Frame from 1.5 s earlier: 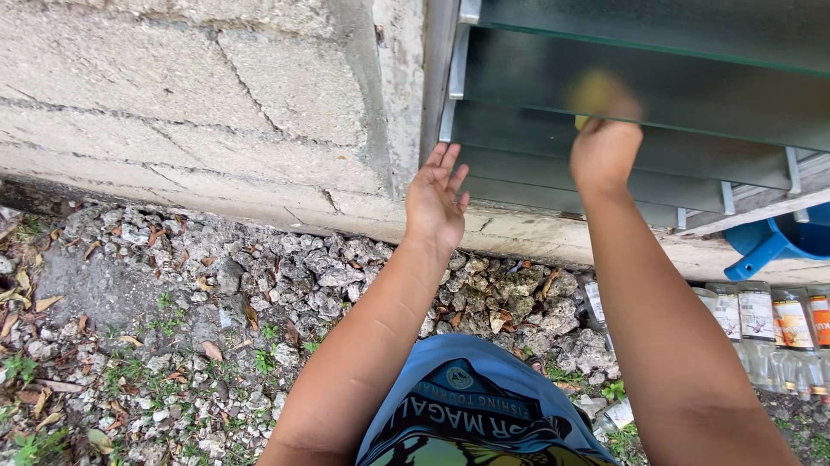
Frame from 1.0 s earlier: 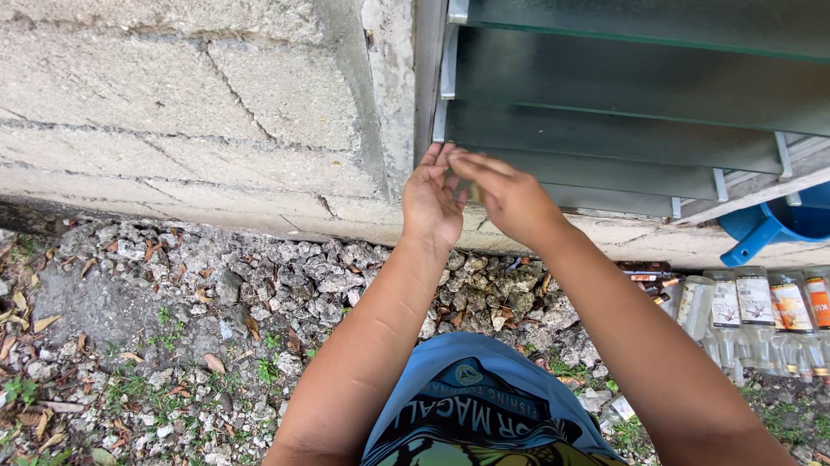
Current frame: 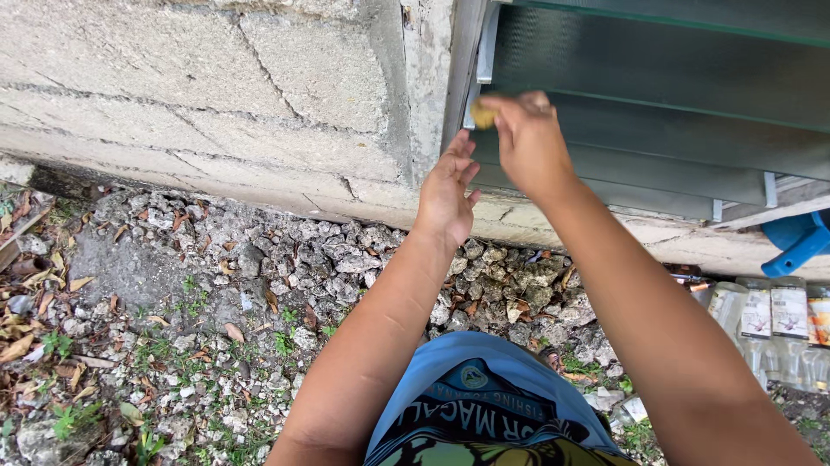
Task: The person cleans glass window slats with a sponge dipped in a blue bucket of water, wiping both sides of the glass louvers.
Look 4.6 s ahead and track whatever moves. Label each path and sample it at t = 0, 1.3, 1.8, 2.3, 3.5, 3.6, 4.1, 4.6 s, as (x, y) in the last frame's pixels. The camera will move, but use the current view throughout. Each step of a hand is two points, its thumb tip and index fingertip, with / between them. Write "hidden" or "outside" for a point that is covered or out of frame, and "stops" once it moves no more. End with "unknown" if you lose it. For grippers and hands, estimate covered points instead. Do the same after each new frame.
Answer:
round yellow sponge: (484, 113) (576, 110) (727, 139) (632, 92) (727, 123) (756, 139) (753, 182) (628, 124)
left hand: (465, 160)/(466, 132) (482, 196)/(500, 136) (482, 191)/(493, 126) (524, 192)/(546, 129) (586, 215)/(609, 155) (584, 215)/(605, 157) (538, 199)/(527, 158) (486, 166)/(475, 133)
right hand: (499, 119)/(485, 104) (580, 116)/(576, 105) (710, 155)/(716, 136) (638, 97)/(638, 82) (741, 125)/(740, 112) (767, 141)/(767, 125) (774, 193)/(769, 169) (609, 157)/(624, 126)

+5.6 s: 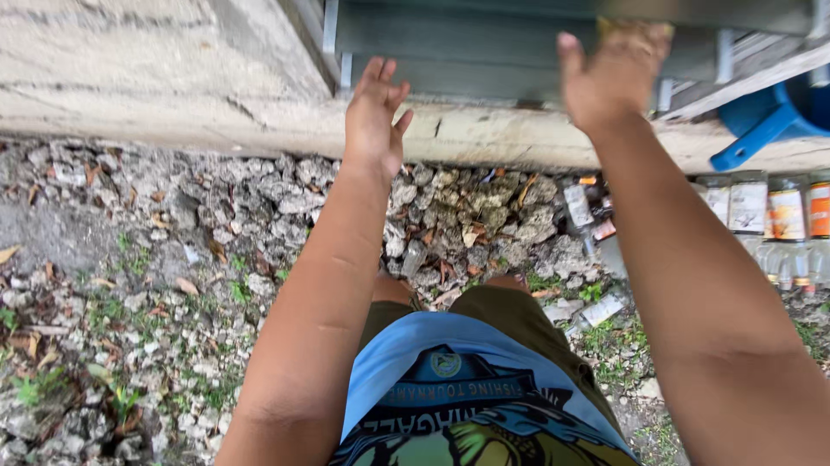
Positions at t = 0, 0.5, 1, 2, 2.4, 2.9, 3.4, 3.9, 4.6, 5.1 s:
round yellow sponge: (633, 31) (663, 25) (366, 19) (472, 41) (493, 37) (547, 39) (606, 40) (589, 56) (565, 77) (663, 81)
left hand: (389, 90)/(377, 61) (365, 88)/(351, 54) (359, 92)/(354, 55) (385, 122)/(372, 53) (390, 129)/(381, 55) (394, 128)/(388, 54) (453, 128)/(455, 56) (475, 138)/(487, 65) (469, 156)/(470, 91) (458, 161)/(454, 97)
right hand: (568, 39)/(623, 18) (619, 41)/(663, 14) (370, 40)/(372, 5) (492, 81)/(476, 45) (522, 54)/(509, 20) (545, 48)/(519, 29) (631, 74)/(621, 41) (686, 51)/(685, 34) (580, 96)/(586, 47) (605, 89)/(641, 54)

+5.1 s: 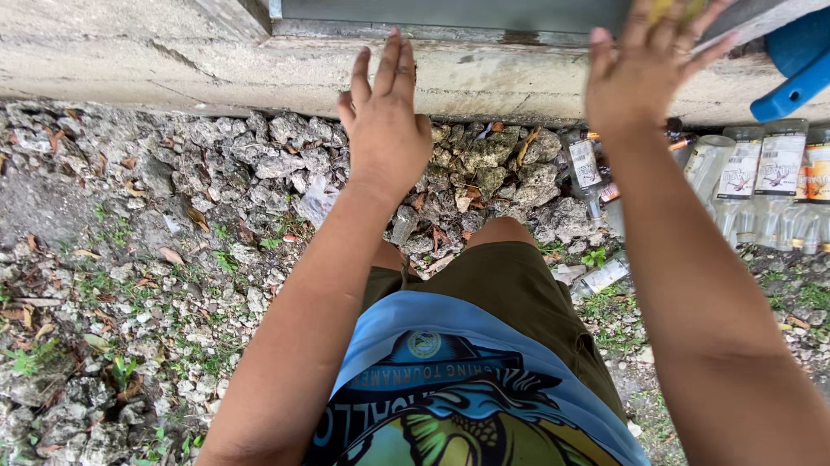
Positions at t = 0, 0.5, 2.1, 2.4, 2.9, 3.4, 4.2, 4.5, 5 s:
round yellow sponge: (667, 10) (639, 5) hidden (482, 5) outside (600, 33) (580, 130) (587, 136) (598, 142)
frosted glass window louvers: (467, 13) (467, 13) (467, 13) (467, 13) (467, 13) (467, 13) outside outside outside
left hand: (411, 120)/(401, 40) (387, 125)/(366, 49) (334, 197)/(309, 138) (343, 199)/(318, 141) (365, 195)/(343, 131) (423, 190)/(417, 127) outside outside outside
right hand: (591, 24)/outside (592, 14)/outside outside (497, 28)/outside (545, 25)/outside (616, 59)/(601, 29) (604, 150)/(587, 149) (610, 157)/(588, 156) (619, 162)/(606, 163)

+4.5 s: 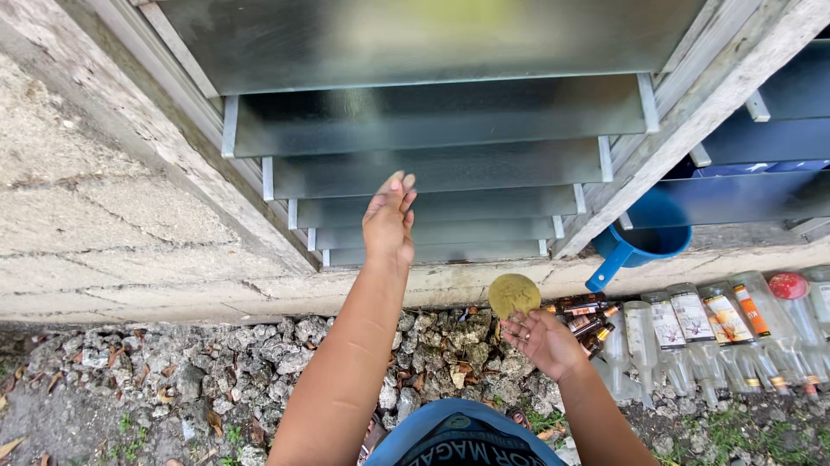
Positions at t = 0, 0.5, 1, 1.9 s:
round yellow sponge: (514, 296) (521, 300) (530, 302) (569, 325)
frosted glass window louvers: (434, 166) (430, 162) (419, 157) (374, 146)
left hand: (397, 181)/(402, 175) (396, 182)/(407, 187) (389, 174)/(395, 185) (522, 283)/(515, 277)
right hand: (533, 310)/(519, 311) (541, 314)/(531, 315) (548, 316)/(535, 313) (592, 315)/(568, 308)

